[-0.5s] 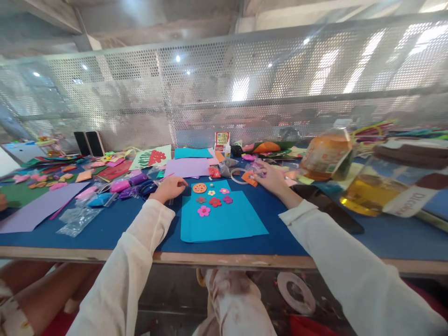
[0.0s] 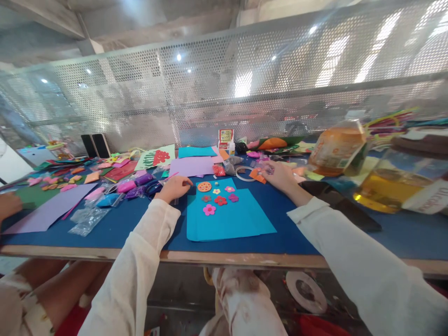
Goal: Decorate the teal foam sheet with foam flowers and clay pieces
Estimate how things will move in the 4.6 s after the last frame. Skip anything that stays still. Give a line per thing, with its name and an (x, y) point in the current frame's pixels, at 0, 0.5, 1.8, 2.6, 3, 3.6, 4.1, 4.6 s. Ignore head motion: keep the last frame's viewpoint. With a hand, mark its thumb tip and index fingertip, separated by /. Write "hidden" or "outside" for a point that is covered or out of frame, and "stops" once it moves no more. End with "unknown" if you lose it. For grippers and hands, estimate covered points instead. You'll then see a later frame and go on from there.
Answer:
small bag of orange clay: (258, 175) (258, 176) (258, 175) (256, 178) (252, 181) (251, 181) (261, 179) (264, 178)
right hand: (262, 172)/(261, 164) (262, 171)/(260, 164) (259, 171)/(260, 167) (254, 172)/(251, 166) (251, 177)/(246, 170) (252, 178)/(240, 175) (256, 176)/(252, 161) (256, 182)/(256, 163)

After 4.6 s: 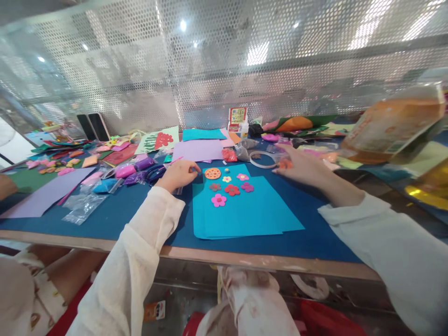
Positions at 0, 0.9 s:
right hand: (274, 169)/(275, 146) (282, 155)/(275, 148)

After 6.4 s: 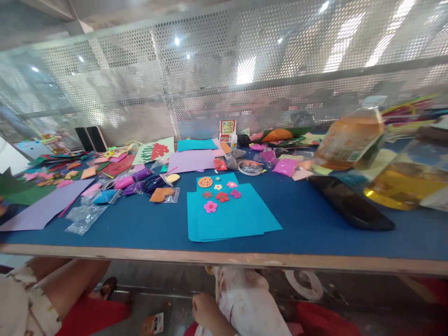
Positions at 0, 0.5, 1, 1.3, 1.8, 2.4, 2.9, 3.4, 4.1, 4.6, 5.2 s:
bag of yellow clay: hidden hidden (386, 162) (326, 158) (291, 155) (290, 153) (246, 160) (234, 170) (244, 171) (256, 170) (283, 160)

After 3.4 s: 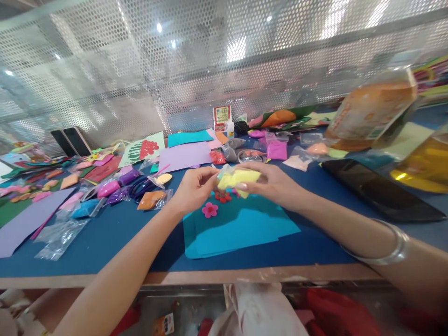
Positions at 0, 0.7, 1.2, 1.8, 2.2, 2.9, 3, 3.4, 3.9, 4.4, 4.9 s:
small piece of yellow clay: hidden hidden hidden (216, 170) (229, 178) (237, 181) (236, 185) (233, 188) (242, 181) (234, 181) (230, 176)
left hand: (225, 176)/(228, 180) (225, 190)/(232, 175) (233, 187)/(234, 179) (212, 167)/(213, 171) (227, 182)/(228, 170) (237, 191)/(240, 170) (237, 191)/(239, 179) (231, 183)/(228, 191) (232, 187)/(240, 175) (236, 185)/(234, 187) (228, 179)/(230, 174)
right hand: (234, 182)/(231, 177) (240, 184)/(233, 181) (238, 182)/(235, 184) (240, 173)/(236, 170) (241, 175)/(240, 175) (243, 183)/(243, 191) (243, 190)/(245, 196) (237, 198)/(236, 205) (245, 190)/(242, 194) (236, 193)/(235, 200) (235, 185)/(236, 195)

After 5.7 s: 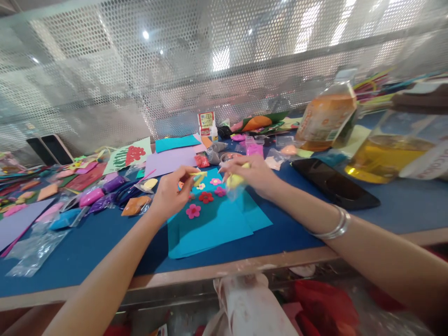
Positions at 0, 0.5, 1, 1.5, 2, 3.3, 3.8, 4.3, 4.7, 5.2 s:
bag of yellow clay: (236, 180) (250, 167) (248, 171) (240, 187) (235, 204) hidden (230, 189) (240, 194) (229, 181) (219, 185)
small piece of yellow clay: (198, 176) (183, 170) (179, 170) (195, 171) (211, 183) (184, 167) (203, 171) (203, 180) (184, 169) (205, 186)
left hand: (195, 179)/(199, 174) (179, 174)/(186, 166) (178, 172)/(180, 169) (202, 173)/(200, 178) (213, 186)/(209, 189) (186, 171)/(190, 159) (194, 178)/(199, 164) (202, 184)/(209, 179) (182, 171)/(187, 167) (210, 189)/(209, 188)
right hand: (225, 166)/(226, 174) (240, 153)/(240, 155) (237, 158)/(237, 161) (223, 173)/(219, 176) (210, 193)/(211, 197) unknown

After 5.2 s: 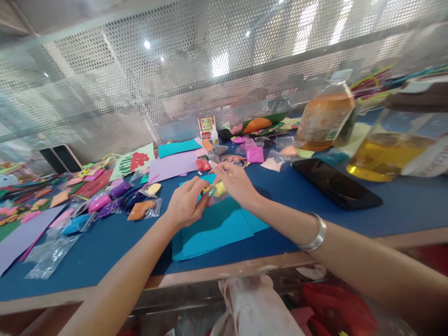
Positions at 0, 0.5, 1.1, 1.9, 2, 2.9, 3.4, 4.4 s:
bag of yellow clay: (219, 189) (219, 179) (217, 181) (217, 182) (218, 181) (219, 179) (218, 182) (255, 149)
small piece of yellow clay: (206, 190) hidden hidden (184, 188) (185, 187) (187, 188) (189, 191) (167, 177)
left hand: (210, 193)/(210, 192) (177, 168)/(181, 171) (194, 181)/(202, 166) (199, 187)/(200, 181) (196, 184)/(198, 177) (197, 185)/(199, 181) (201, 188)/(202, 182) (172, 176)/(171, 177)
right hand: (210, 165)/(212, 175) (208, 172)/(212, 172) (205, 186)/(207, 183) (205, 179)/(208, 175) (204, 178)/(208, 174) (207, 180)/(208, 173) (210, 183)/(207, 175) (246, 148)/(250, 141)

